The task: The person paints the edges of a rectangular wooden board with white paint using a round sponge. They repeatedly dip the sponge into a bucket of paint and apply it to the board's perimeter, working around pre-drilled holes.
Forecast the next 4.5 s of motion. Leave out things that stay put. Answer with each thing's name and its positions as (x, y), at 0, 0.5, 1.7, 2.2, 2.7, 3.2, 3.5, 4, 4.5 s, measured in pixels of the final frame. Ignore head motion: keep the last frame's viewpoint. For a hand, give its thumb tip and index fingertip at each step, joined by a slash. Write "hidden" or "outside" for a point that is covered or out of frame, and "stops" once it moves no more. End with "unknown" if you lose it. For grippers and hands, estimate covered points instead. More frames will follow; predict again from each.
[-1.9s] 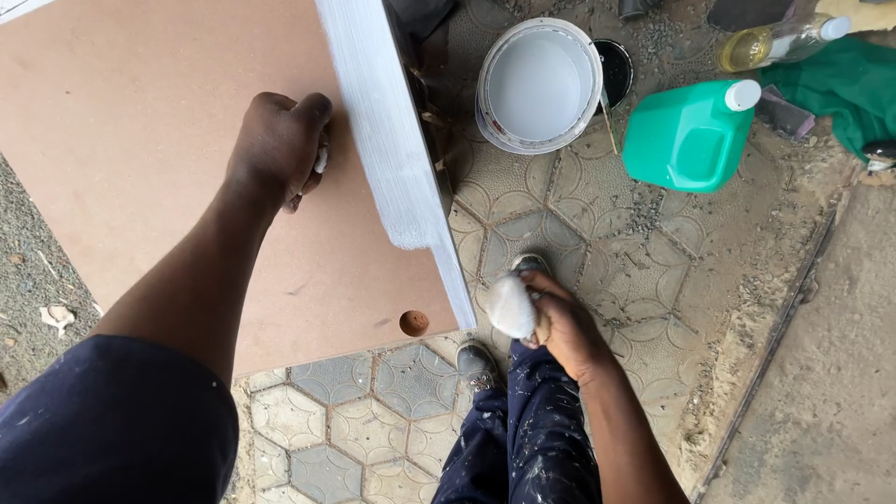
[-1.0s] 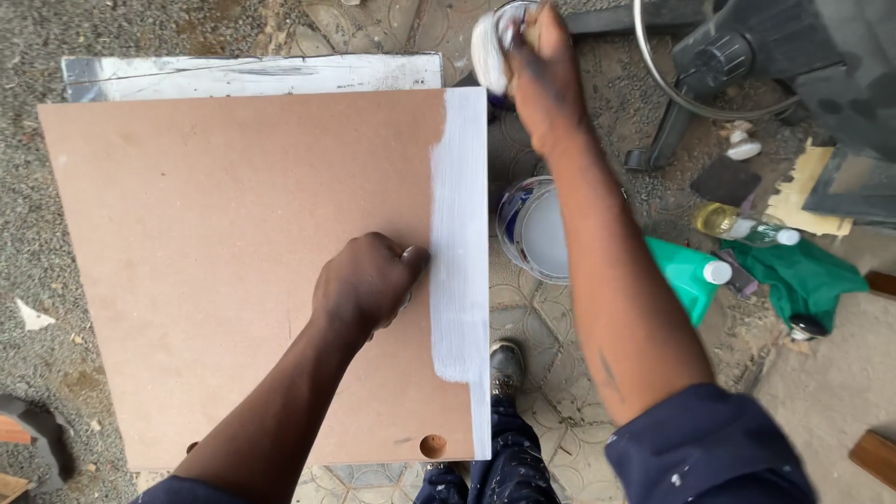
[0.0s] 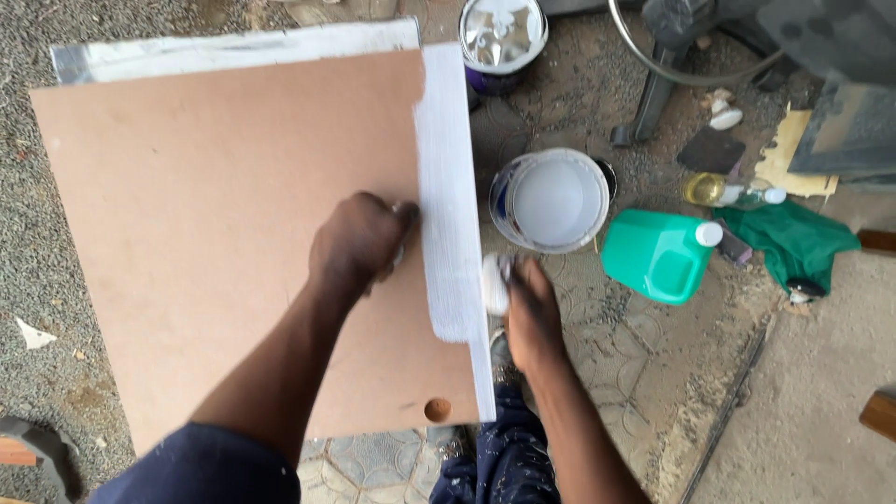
round paint-soaked sponge: (494, 284) (454, 111) (500, 453) (526, 356) (546, 194) (539, 193) (530, 212) (538, 212) (548, 213)
left hand: (412, 214)/(400, 250) (398, 204)/(383, 242) (405, 238)/(397, 262) (400, 234)/(396, 276) (584, 341)/(574, 317) (592, 335)/(567, 307) (592, 334)/(576, 309) (603, 340)/(607, 335) (612, 375)/(620, 372)
right hand: (502, 266)/(497, 264) (455, 112)/(467, 94) (500, 442)/(502, 441) (546, 355)/(538, 339) (544, 190)/(550, 207) (541, 190)/(539, 195) (537, 200)/(541, 202) (555, 200)/(545, 212) (553, 199)/(550, 213)

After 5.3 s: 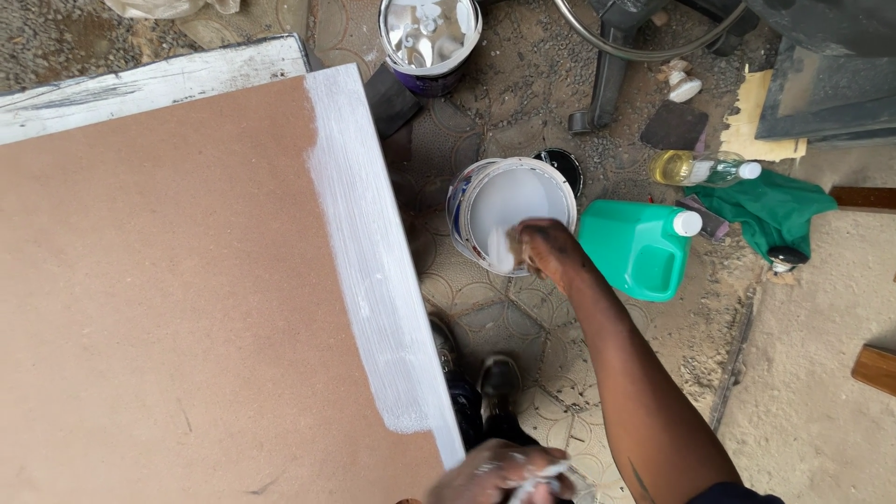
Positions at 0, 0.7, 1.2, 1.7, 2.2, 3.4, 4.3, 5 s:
round paint-soaked sponge: (504, 249) outside (445, 339) (408, 37) (391, 122) (512, 466) (347, 103) outside
left hand: (548, 465)/(557, 478) (312, 254)/(306, 294) (323, 250)/(301, 286) (333, 240)/(303, 264) (335, 239)/(307, 268) (360, 258)/(306, 283) (304, 260)/(290, 265) (312, 372)/(312, 376)
right hand: (519, 236)/(512, 240) outside/(481, 484) (466, 344)/(463, 342) (437, 20)/(426, 10) (376, 102)/(352, 90) (532, 462)/(506, 436) (346, 134)/(383, 136) outside/(547, 479)

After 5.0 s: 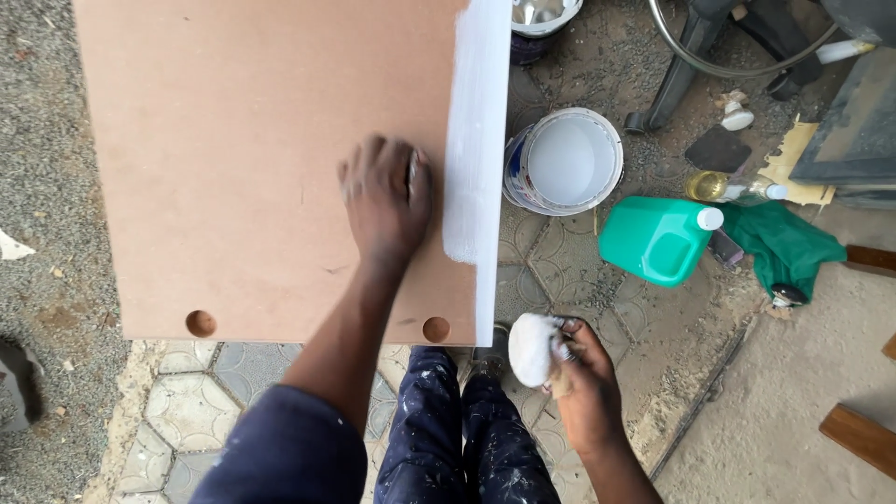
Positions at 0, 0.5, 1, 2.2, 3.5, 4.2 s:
round paint-soaked sponge: (533, 350) (543, 345) (535, 153) (571, 261) (506, 1) (500, 257)
left hand: (418, 161)/(411, 172) (384, 347)/(395, 375) (422, 148)/(408, 216) (418, 134)/(403, 206) (425, 115)/(400, 183) (429, 128)/(409, 201)
right hand: (553, 353)/(550, 335) (573, 345)/(561, 320) (552, 151)/(545, 148) (582, 265)/(564, 256) (503, 15)/outside (491, 243)/(473, 235)

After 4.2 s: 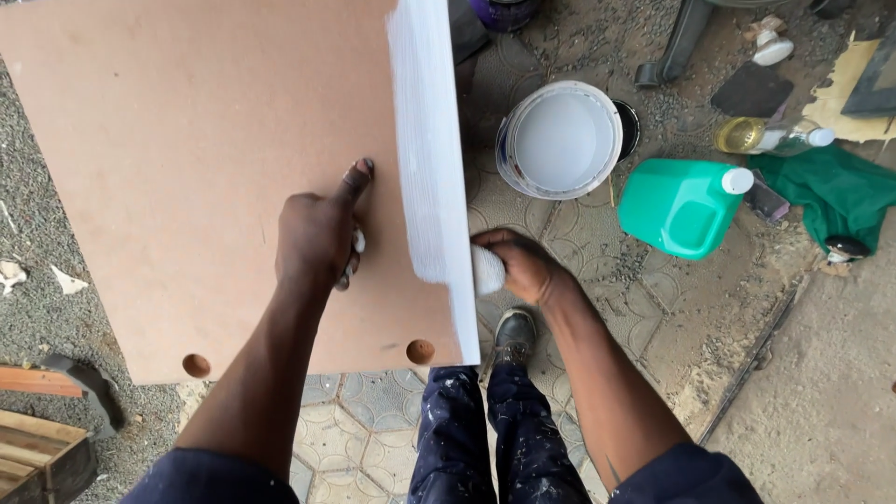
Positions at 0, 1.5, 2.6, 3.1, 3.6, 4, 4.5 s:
brown wooden board with two holes: (252, 182) (297, 210) (282, 178) stops
round paint-soaked sponge: (486, 269) (575, 244) (555, 144) (552, 137) (550, 153) (545, 164) (561, 167)
left hand: (369, 163)/(360, 244) (441, 340)/(444, 333) (540, 253)/(548, 241) (533, 247)/(539, 241) (525, 253)/(530, 244) (534, 273)/(528, 254) (476, 258)/(452, 193)
right hand: (474, 255)/(455, 248) (584, 230)/(554, 201) (557, 141)/(564, 137) (550, 141)/(548, 144) (560, 139)/(562, 147) (554, 143)/(560, 148) (592, 169)/(565, 157)

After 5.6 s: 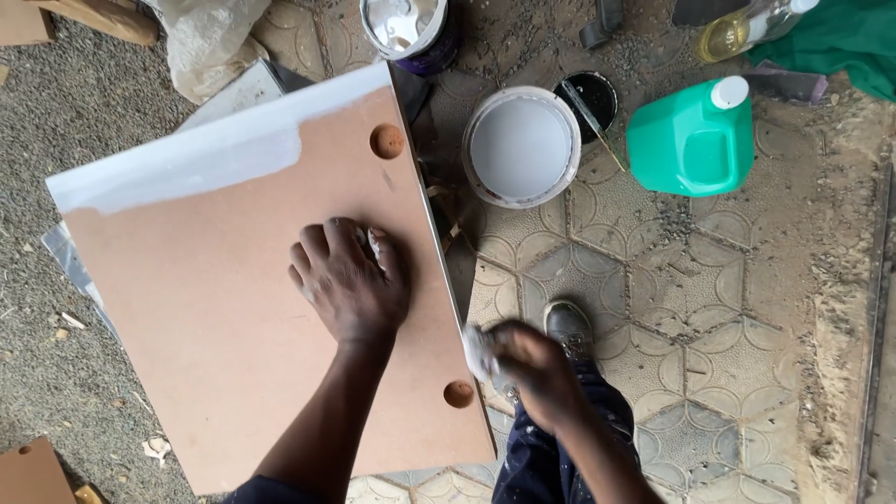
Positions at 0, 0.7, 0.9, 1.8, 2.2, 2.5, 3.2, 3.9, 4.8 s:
round paint-soaked sponge: (480, 351) (443, 233) (410, 109) (413, 107) (458, 227) (423, 140) (446, 229) (399, 71) (496, 363)
right hand: (484, 340)/(479, 328) (452, 227)/(457, 225) (413, 105)/(419, 104) (408, 88)/(397, 83) (458, 213)/(459, 211) (431, 157)/(431, 139) (440, 214)/(441, 208) (407, 83)/(410, 60) (506, 345)/(512, 329)

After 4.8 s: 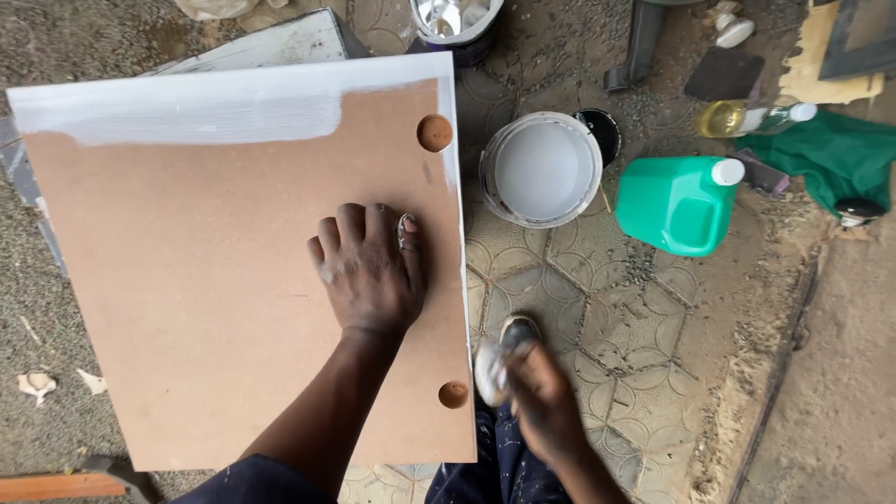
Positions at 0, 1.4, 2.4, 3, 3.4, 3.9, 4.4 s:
round paint-soaked sponge: (491, 371) (481, 423) (480, 415) (474, 472) (504, 341) (488, 448) (469, 312)
left hand: (407, 222)/(386, 231) (444, 222)/(386, 231) (415, 226)/(388, 240) (392, 233)/(383, 233) (421, 276)/(395, 264) (439, 278)/(401, 268) (438, 283)/(400, 273)
right hand: (507, 357)/(511, 341) (487, 398)/(479, 398) (489, 393)/(489, 399) (475, 473)/(488, 480) (516, 354)/(509, 312) (480, 418)/(468, 428) (486, 299)/(473, 309)

